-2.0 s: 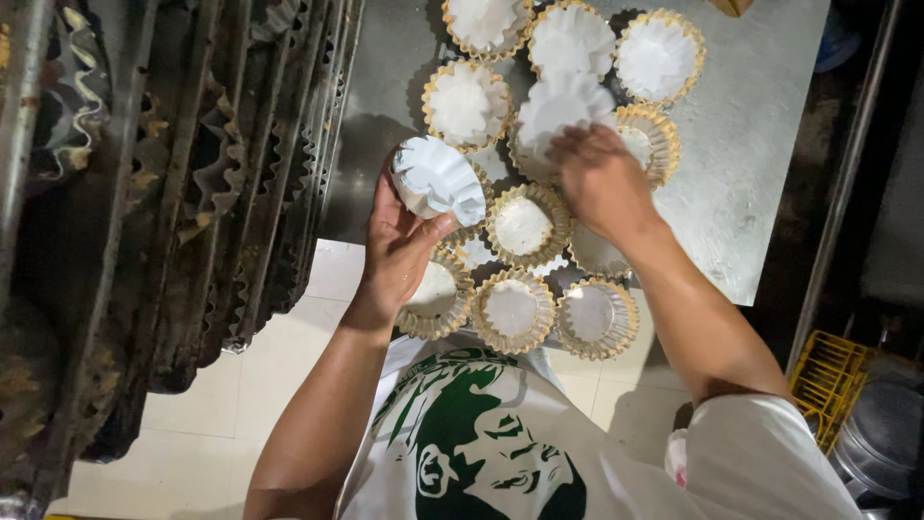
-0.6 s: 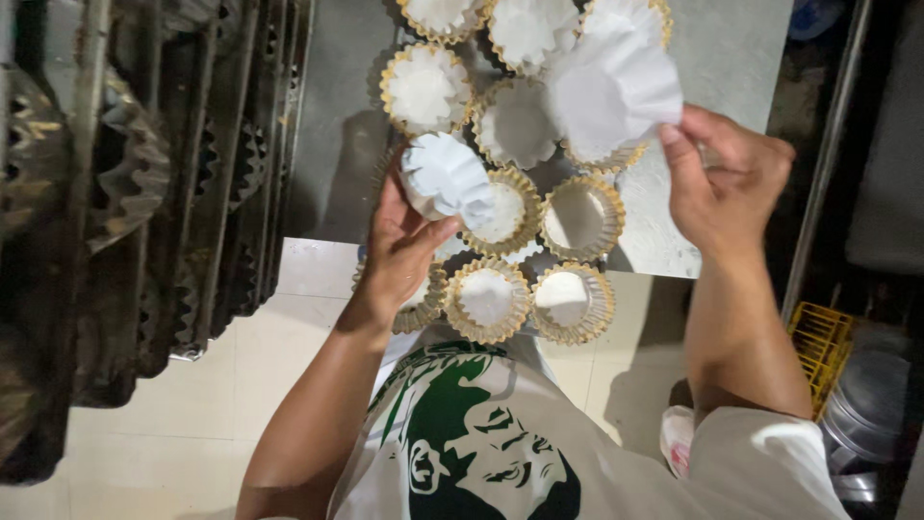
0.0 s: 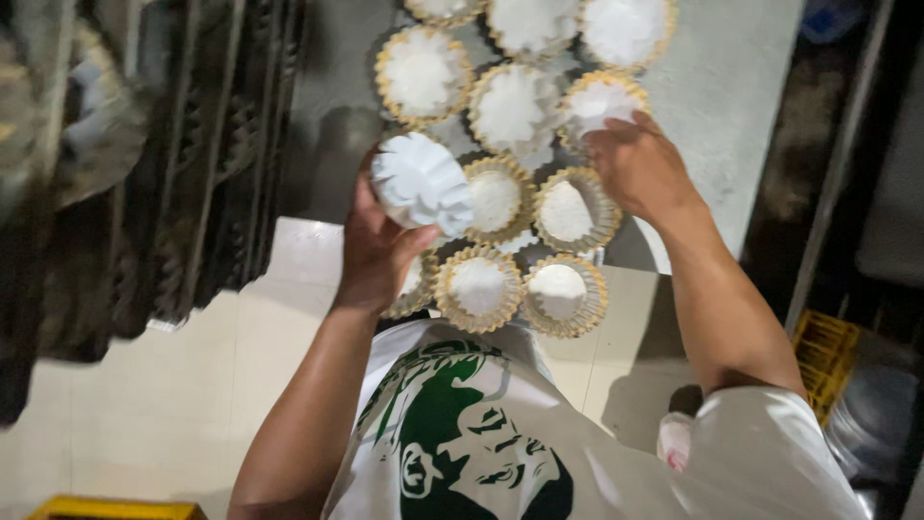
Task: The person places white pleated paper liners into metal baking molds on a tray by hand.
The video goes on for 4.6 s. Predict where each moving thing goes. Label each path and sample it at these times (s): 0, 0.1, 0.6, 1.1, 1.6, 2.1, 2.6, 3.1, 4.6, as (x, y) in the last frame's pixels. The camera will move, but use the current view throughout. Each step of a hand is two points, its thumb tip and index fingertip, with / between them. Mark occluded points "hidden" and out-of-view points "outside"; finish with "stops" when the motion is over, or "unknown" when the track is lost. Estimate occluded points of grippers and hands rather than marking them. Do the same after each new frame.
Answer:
stack of white pleated paper liners: (422, 183) (422, 183) (418, 195) (440, 197) (449, 195) (440, 191) (433, 191) (406, 220) (444, 232)
white pleated paper liner: (602, 111) (607, 105) (629, 104) stops
white pleated paper liner: hidden hidden hidden hidden hidden hidden hidden (502, 90) (450, 150)
left hand: (437, 232)/(393, 146) (440, 233)/(389, 149) (436, 242)/(386, 161) (448, 247)/(408, 161) (452, 241)/(427, 153) (452, 228)/(417, 155) (442, 224)/(410, 155) (409, 248)/(378, 186) (438, 264)/(423, 193)
right hand: (599, 148)/(588, 141) (579, 151)/(566, 146) (459, 227)/(429, 192) (475, 231)/(465, 202) (470, 233)/(477, 212) (471, 233)/(455, 205) (465, 228)/(466, 197) (515, 164)/(494, 148) (475, 200)/(478, 182)

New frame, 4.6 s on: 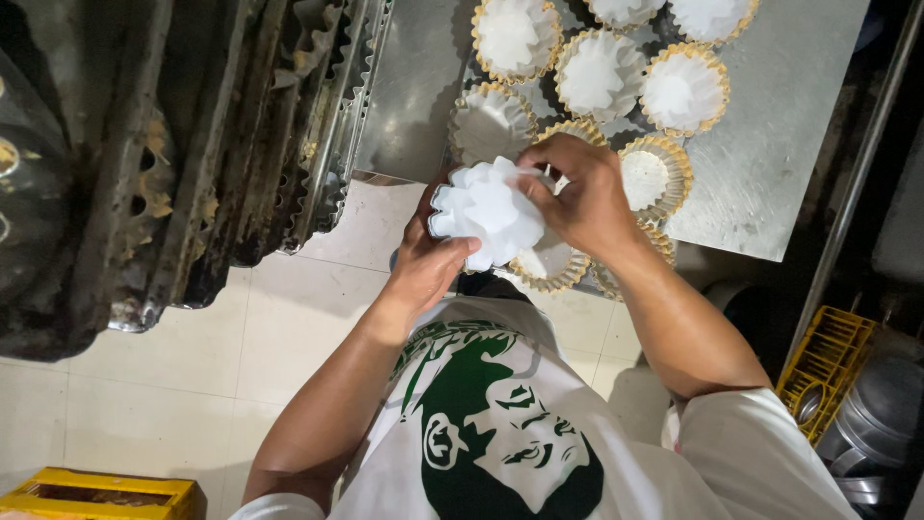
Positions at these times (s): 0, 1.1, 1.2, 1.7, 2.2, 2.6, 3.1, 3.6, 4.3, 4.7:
stack of white pleated paper liners: (481, 214) (417, 226) (416, 229) (410, 235) (462, 233) (493, 249) (482, 246) (463, 243) (486, 256) (486, 253)
white pleated paper liner: (501, 211) (680, 150) (649, 177) (650, 174) (681, 171) stops
white pleated paper liner: hidden (526, 204) (549, 231) (549, 231) (520, 261) (505, 249) (538, 221) (599, 155) (629, 146) (629, 146)
left hand: (473, 246)/(461, 173) (409, 258)/(406, 207) (407, 260)/(409, 210) (400, 269)/(402, 215) (461, 269)/(454, 189) (487, 266)/(482, 196) (475, 267)/(472, 202) (447, 267)/(443, 216) (472, 273)/(471, 206) (469, 270)/(471, 208)
right hand: (521, 181)/(526, 162) (686, 156)/(693, 157) (678, 174)/(693, 176) (634, 188)/(648, 172) (540, 221)/(559, 215) (532, 225)/(533, 216) (597, 200)/(569, 186) (622, 159)/(633, 154) (525, 226)/(533, 218) (554, 225)/(539, 211)

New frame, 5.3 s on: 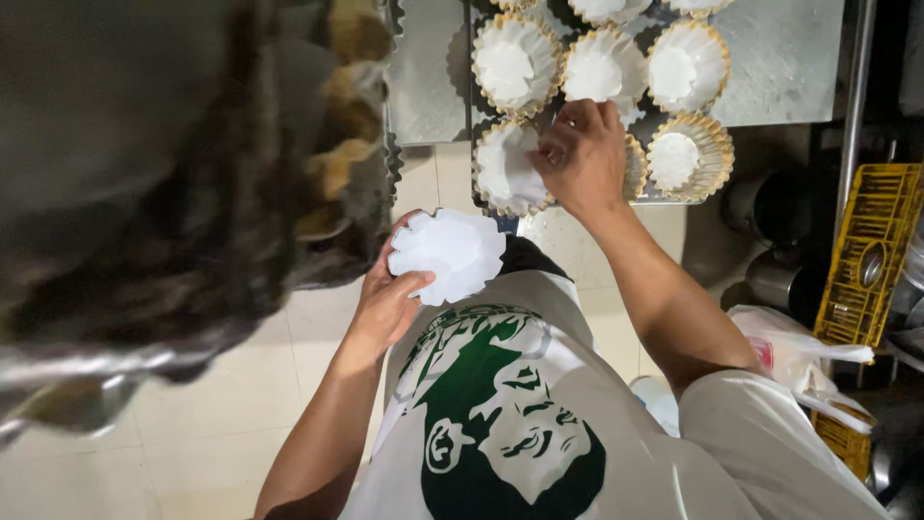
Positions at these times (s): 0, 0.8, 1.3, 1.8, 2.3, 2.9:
stack of white pleated paper liners: (448, 256) (429, 261) (428, 265) (475, 257) stops
white pleated paper liner: (514, 166) (423, 188) stops
white pleated paper liner: hidden (551, 192) (531, 179) (518, 174) stops
left hand: (430, 279)/(420, 219) (426, 287)/(408, 217) (419, 310)/(404, 222) (457, 308)/(450, 209) (463, 306)/(458, 207) (461, 300)/(459, 206)
right hand: (536, 158)/(545, 149) (557, 174)/(575, 164) (524, 213)/(536, 192) (498, 224)/(509, 217) (501, 225)/(512, 219) (510, 221)/(520, 214)

